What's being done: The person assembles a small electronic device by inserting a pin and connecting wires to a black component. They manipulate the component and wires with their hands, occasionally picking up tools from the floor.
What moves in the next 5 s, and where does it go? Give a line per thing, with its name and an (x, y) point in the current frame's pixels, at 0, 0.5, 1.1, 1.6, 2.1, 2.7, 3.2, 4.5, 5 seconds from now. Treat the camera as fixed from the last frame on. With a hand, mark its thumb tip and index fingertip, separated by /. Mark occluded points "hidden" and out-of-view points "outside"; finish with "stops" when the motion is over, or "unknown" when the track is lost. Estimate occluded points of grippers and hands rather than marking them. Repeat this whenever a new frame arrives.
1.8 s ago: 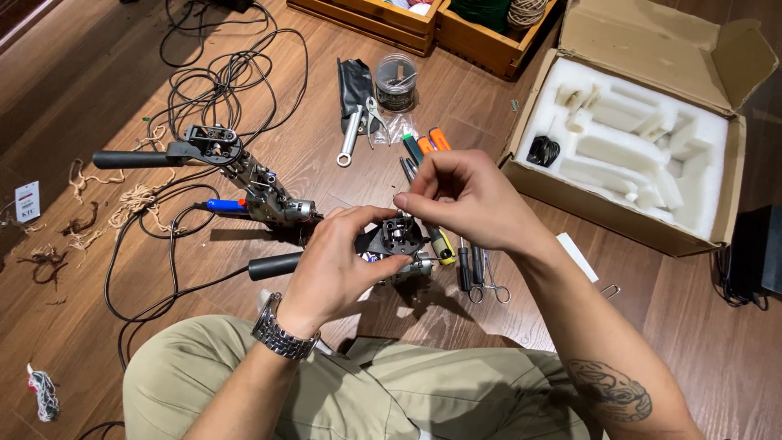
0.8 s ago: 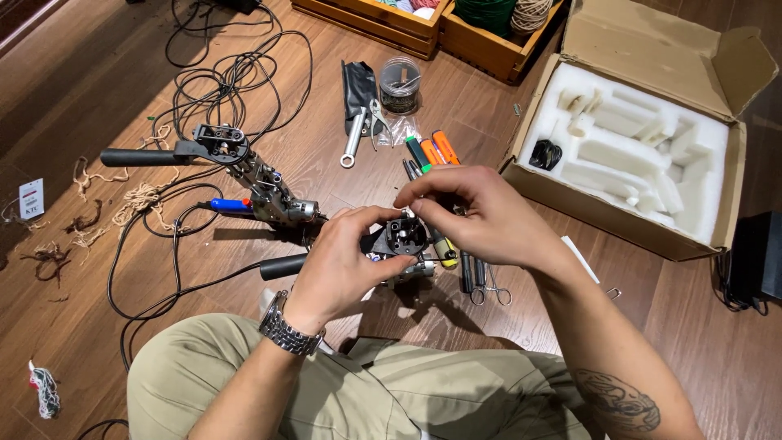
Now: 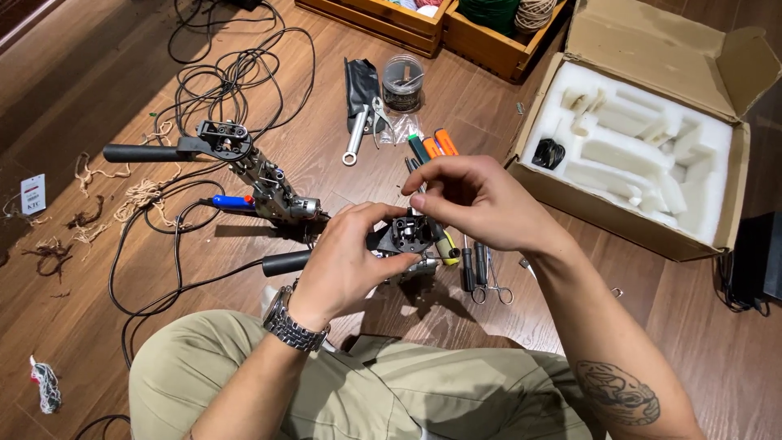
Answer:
right hand: (411, 205)/(403, 197) (417, 207)/(425, 202) (434, 209)/(418, 203) (419, 223)/(411, 200) (401, 198)/(400, 192) (419, 213)/(432, 209) (414, 205)/(397, 192) (415, 200)/(407, 200) (419, 215)/(411, 210)

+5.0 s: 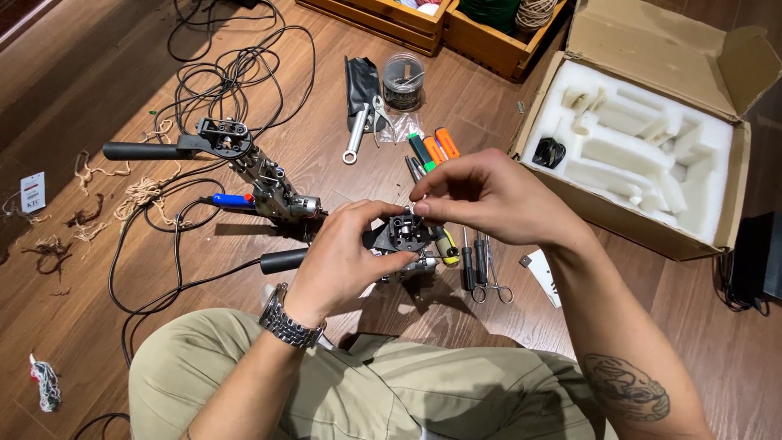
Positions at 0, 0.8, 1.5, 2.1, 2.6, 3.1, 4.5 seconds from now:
right hand: (419, 214)/(410, 209) (421, 216)/(412, 207) (410, 217)/(410, 206) (424, 217)/(409, 206) (418, 221)/(410, 205) (423, 219)/(414, 203) (438, 184)/(434, 172)

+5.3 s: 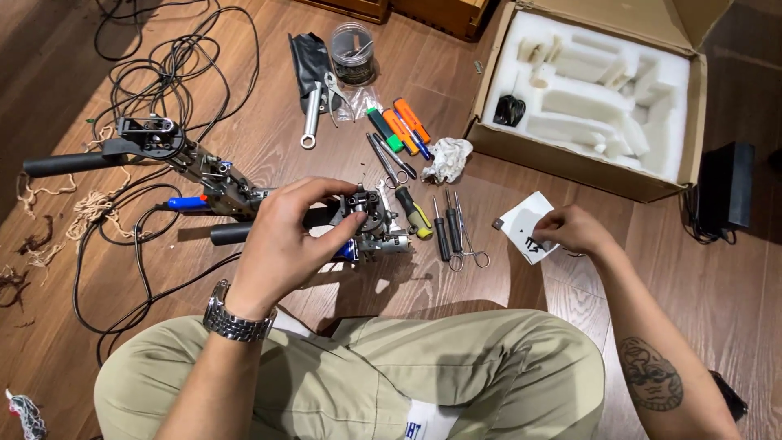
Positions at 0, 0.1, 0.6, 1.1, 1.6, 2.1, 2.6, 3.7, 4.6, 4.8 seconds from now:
metal tufting gun with black handle: (360, 225) (361, 224) (353, 222) (345, 220) (341, 222) (341, 223) (338, 222) stops
small dark screw: (533, 242) (531, 241) (532, 236) (357, 166) (332, 201) (335, 201) (334, 191) (339, 179) (323, 187) (321, 187)
left hand: (360, 220)/(360, 191) (361, 219)/(360, 190) (361, 236)/(353, 186) (361, 235)/(341, 182) (357, 238)/(317, 188) (357, 238)/(314, 192) (350, 237)/(311, 194) (341, 211)/(339, 198) (343, 218)/(338, 196) (342, 219)/(338, 195)
right hand: (531, 239)/(535, 234) (530, 246)/(534, 240) (532, 238)/(534, 233) (364, 169)/(359, 169) (335, 196)/(337, 198) (340, 201)/(338, 198) (335, 189)/(325, 187) (350, 175)/(337, 154) (326, 200)/(316, 176) (329, 202)/(314, 183)

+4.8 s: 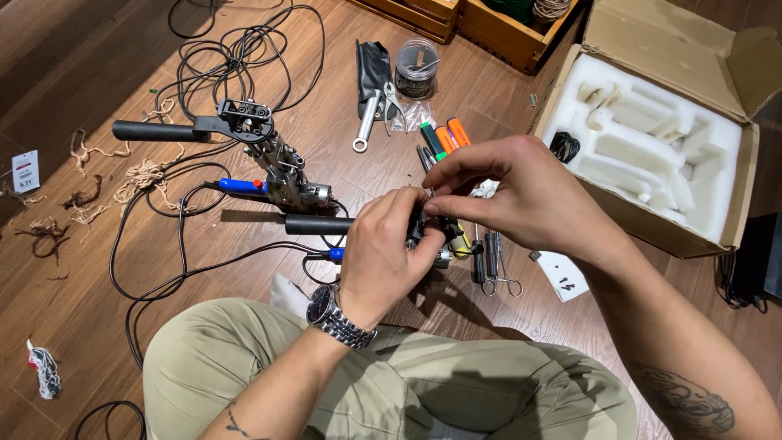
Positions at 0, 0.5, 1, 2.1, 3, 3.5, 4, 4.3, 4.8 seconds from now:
right hand: (432, 211)/(420, 191) (435, 205)/(413, 182) (431, 203)/(451, 207) (417, 201)/(415, 201) (437, 210)/(440, 198) (439, 215)/(440, 204) (446, 221)/(424, 202) (445, 223)/(429, 206) (433, 212)/(428, 198)

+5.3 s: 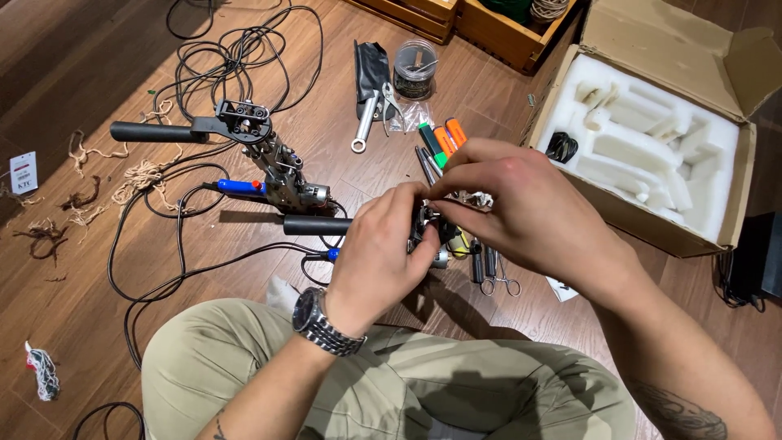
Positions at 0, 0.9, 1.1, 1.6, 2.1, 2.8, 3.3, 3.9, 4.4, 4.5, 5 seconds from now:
left hand: (431, 226)/(428, 199) (440, 245)/(420, 202) (428, 226)/(426, 203) (426, 211)/(433, 207) (426, 210)/(434, 203) (446, 247)/(435, 204) (430, 245)/(427, 198) (426, 239)/(429, 200) (431, 218)/(428, 207) (431, 215)/(430, 211) (436, 222)/(424, 197)
right hand: (430, 211)/(430, 200) (411, 212)/(420, 206) (411, 204)/(418, 202) (425, 211)/(428, 193) (426, 226)/(430, 210) (431, 219)/(450, 213) (428, 231)/(430, 224) (417, 216)/(448, 213) (458, 160)/(495, 170) (461, 152)/(479, 159) (437, 188)/(443, 189)

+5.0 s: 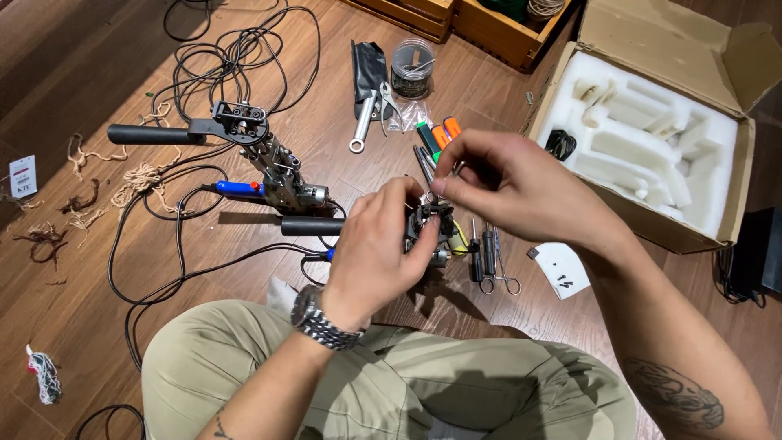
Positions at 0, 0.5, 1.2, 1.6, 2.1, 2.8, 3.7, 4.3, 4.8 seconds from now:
small dark screw: (436, 196) (423, 214) stops
left hand: (434, 221)/(421, 195) (436, 247)/(419, 190) stops
right hand: (434, 186)/(440, 187) (426, 224)/(435, 213) (426, 217)/(431, 209) (428, 215)/(439, 217) (432, 211)/(433, 213) (427, 213)/(445, 218) (424, 219)/(423, 208) stops

